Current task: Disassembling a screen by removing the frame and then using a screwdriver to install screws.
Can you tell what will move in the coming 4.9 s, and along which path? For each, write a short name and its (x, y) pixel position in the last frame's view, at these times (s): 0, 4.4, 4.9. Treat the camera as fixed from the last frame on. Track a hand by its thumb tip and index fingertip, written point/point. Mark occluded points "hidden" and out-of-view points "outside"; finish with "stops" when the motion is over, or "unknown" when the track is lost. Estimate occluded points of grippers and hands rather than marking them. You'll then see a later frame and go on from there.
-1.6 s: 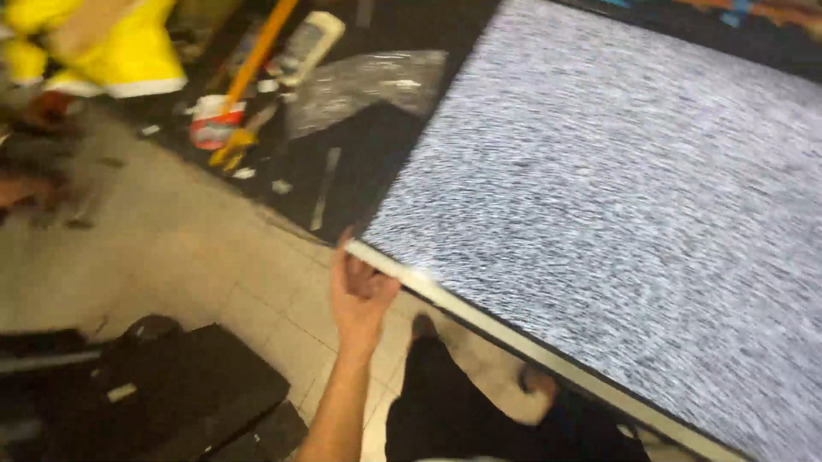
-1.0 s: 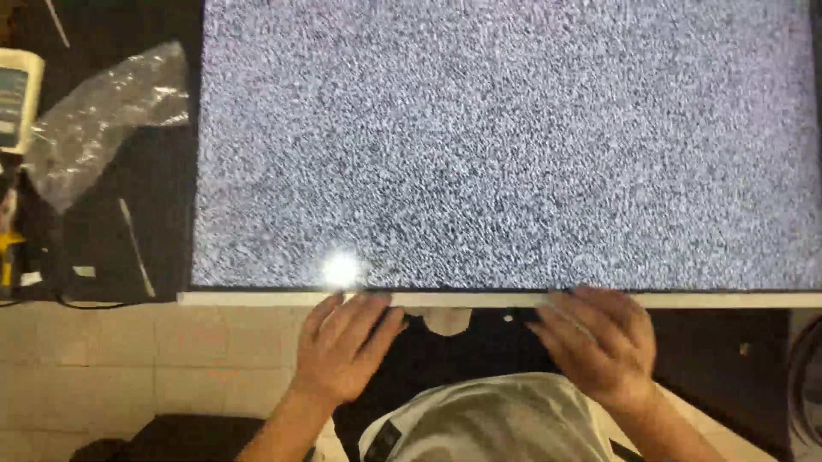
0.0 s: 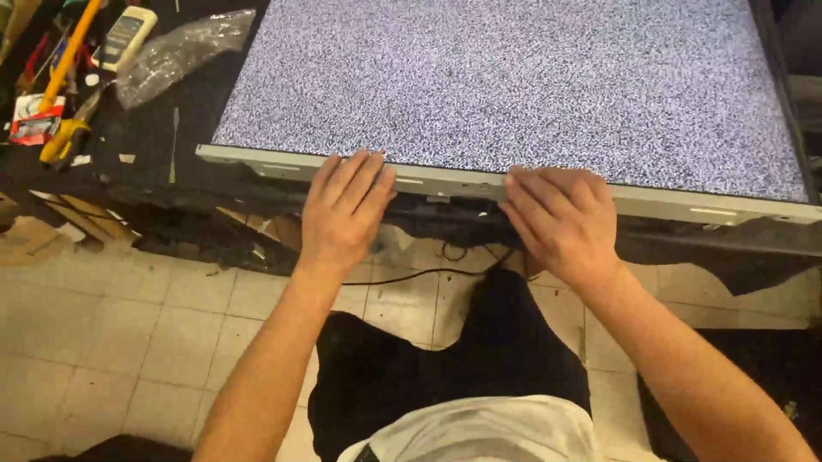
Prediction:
right hand: (502, 200)/(501, 182) outside outside

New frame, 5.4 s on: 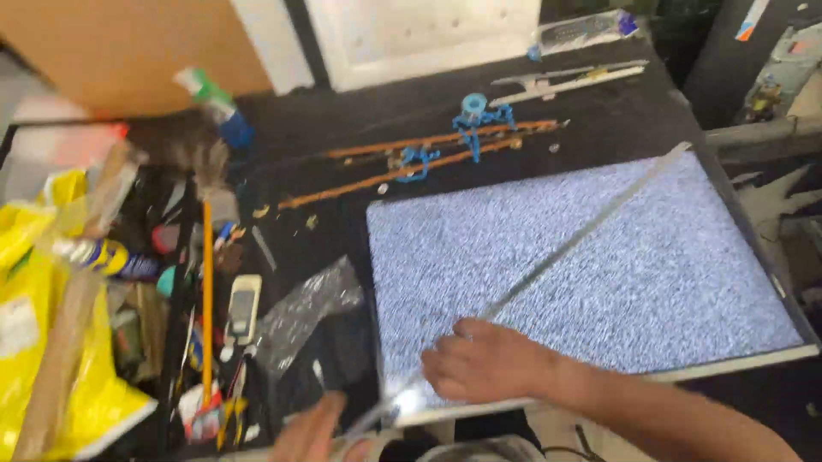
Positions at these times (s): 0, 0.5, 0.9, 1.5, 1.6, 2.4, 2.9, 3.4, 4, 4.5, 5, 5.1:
long gray metal frame strip: (501, 305) (475, 390) (435, 335) (472, 166) (476, 169) (475, 181) stops
short gray metal frame strip: (568, 86) (568, 86) (568, 86) (569, 89) (564, 94) (679, 23) (453, 318) (365, 352) (354, 352) (358, 320) (368, 311) (367, 307)
left hand: (375, 449)/(353, 403) outside (361, 407)/(354, 385) (436, 171)/(437, 166) (438, 173)/(436, 169) (487, 200)/(476, 175) (419, 436)/(412, 402) outside/(376, 439) (363, 438)/(372, 414) (374, 398)/(377, 386) (387, 390)/(380, 382) (384, 390)/(379, 385)
right hand: (431, 369)/(437, 370) outside (518, 399)/(522, 394) (579, 97)/(575, 91) (566, 100)/(562, 101) (633, 87)/(625, 66) (451, 347)/(441, 321) (372, 384)/(372, 364) (356, 363)/(366, 343) (354, 314)/(358, 301) (359, 309)/(362, 298) (359, 308)/(363, 297)

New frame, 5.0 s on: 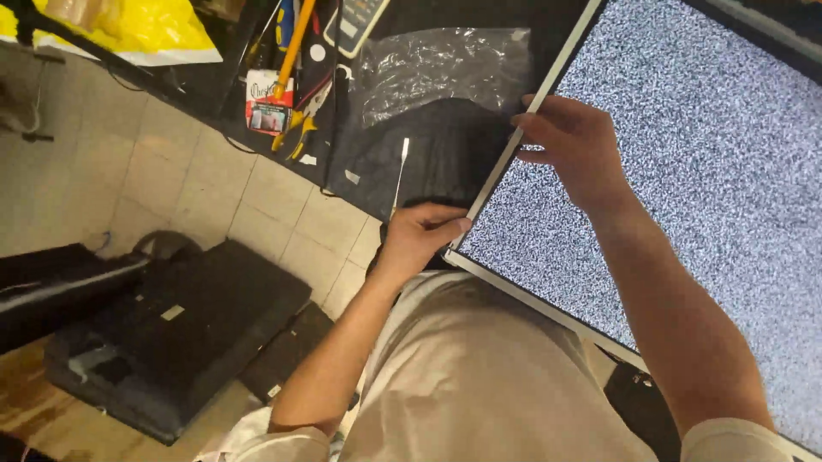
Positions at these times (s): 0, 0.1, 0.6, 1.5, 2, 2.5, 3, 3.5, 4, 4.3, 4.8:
short gray metal frame strip: (524, 126) (526, 120) (533, 101) (521, 114) (515, 115) (511, 119) (527, 116) (526, 114) (515, 112) (498, 100) (472, 116)
left hand: (470, 221)/(466, 208) (467, 219)/(462, 208) (441, 263)/(452, 245) (429, 255)/(445, 249) (435, 258)/(454, 236) (438, 258)/(456, 238) (447, 263)/(462, 246) (451, 263)/(458, 244) (447, 260)/(453, 242) (441, 252)/(454, 242) (430, 240)/(436, 232)
right hand: (514, 115)/(521, 102) (515, 114)/(522, 101) (530, 116)/(530, 101) (541, 124)/(540, 113) (534, 125)/(536, 124) (528, 125)/(536, 129) (539, 135)/(546, 129) (521, 134)/(531, 149) (515, 135)/(527, 130) (477, 156)/(469, 162) (456, 200)/(445, 189)

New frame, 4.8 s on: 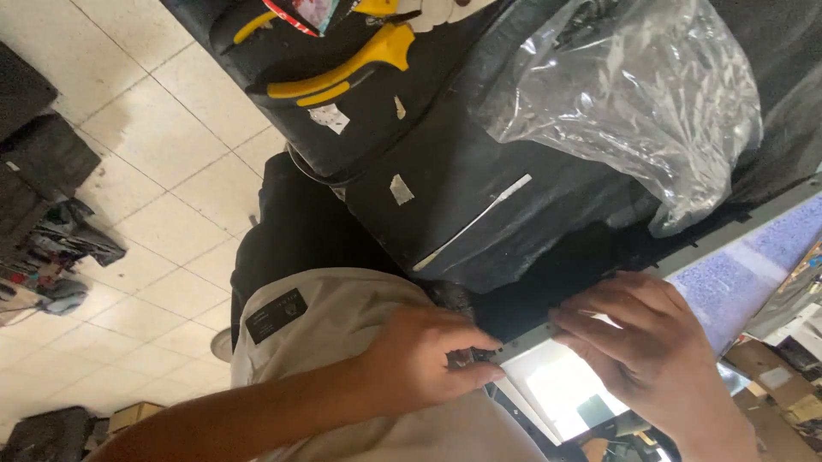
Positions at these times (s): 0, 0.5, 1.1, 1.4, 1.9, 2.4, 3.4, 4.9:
short gray metal frame strip: (668, 263) (669, 263) (678, 258) (691, 254) (708, 246) (721, 246) (686, 253) (690, 255)
left hand: (501, 375)/(496, 345) (505, 368)/(497, 343) (506, 360)/(493, 357) (509, 361)/(502, 351) (523, 355)/(545, 328) (522, 354)/(544, 334) (510, 358)/(535, 334) (738, 339)/(753, 260)
right hand: (558, 337)/(555, 317) (555, 339)/(551, 322) (559, 338)/(570, 300) (585, 320)/(587, 296) (584, 320)/(593, 294) (662, 287)/(685, 259) (799, 211)/(805, 174) (806, 171)/outside

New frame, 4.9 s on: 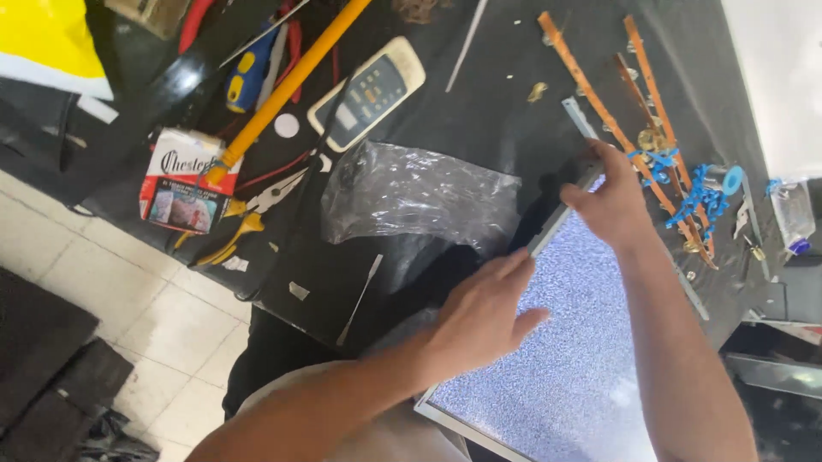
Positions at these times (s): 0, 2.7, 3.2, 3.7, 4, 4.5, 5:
short gray metal frame strip: (520, 269) (501, 244) (501, 244) (501, 244) (501, 244) (501, 244) hidden
short gray metal frame strip: (755, 225) (813, 268) outside outside outside outside outside
right hand: (565, 192)/(587, 145) (736, 224)/(732, 222) outside outside outside outside (726, 449)/(718, 445)

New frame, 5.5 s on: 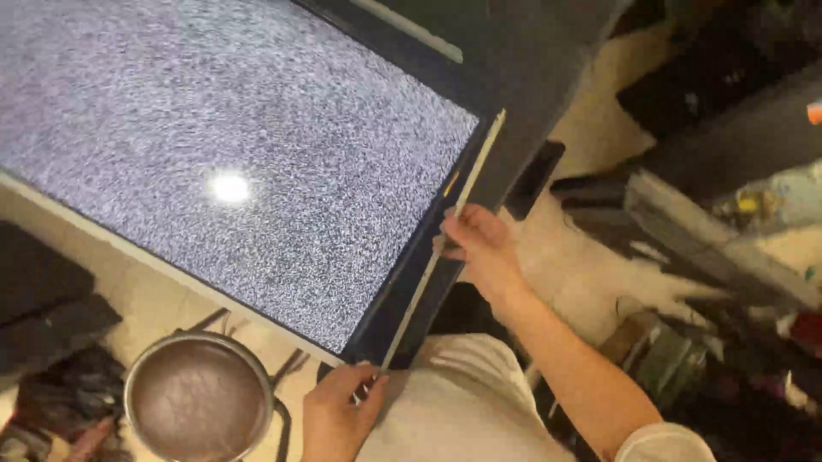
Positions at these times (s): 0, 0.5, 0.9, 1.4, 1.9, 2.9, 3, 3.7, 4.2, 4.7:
short gray metal frame strip: (446, 237) (475, 265) (453, 259) (437, 241) (432, 232) (425, 244) (424, 245) (426, 239) (431, 236) (437, 236)
left hand: (380, 381)/(378, 374) (348, 410)/(340, 391) (343, 402)/(334, 390) (366, 379)/(339, 370) (368, 370)/(335, 364) (358, 359)/(343, 366) (357, 359)/(344, 368) (358, 358)/(342, 368) (362, 353)/(340, 360) (363, 357)/(340, 361)
right hand: (450, 222)/(451, 225) (455, 284)/(433, 284) (434, 301)/(418, 290) (419, 283)/(405, 283) (407, 277)/(397, 277) (404, 273)/(392, 278) (404, 266)/(390, 274) (496, 129)/(493, 106) (500, 131)/(494, 103) (502, 133)/(498, 105)

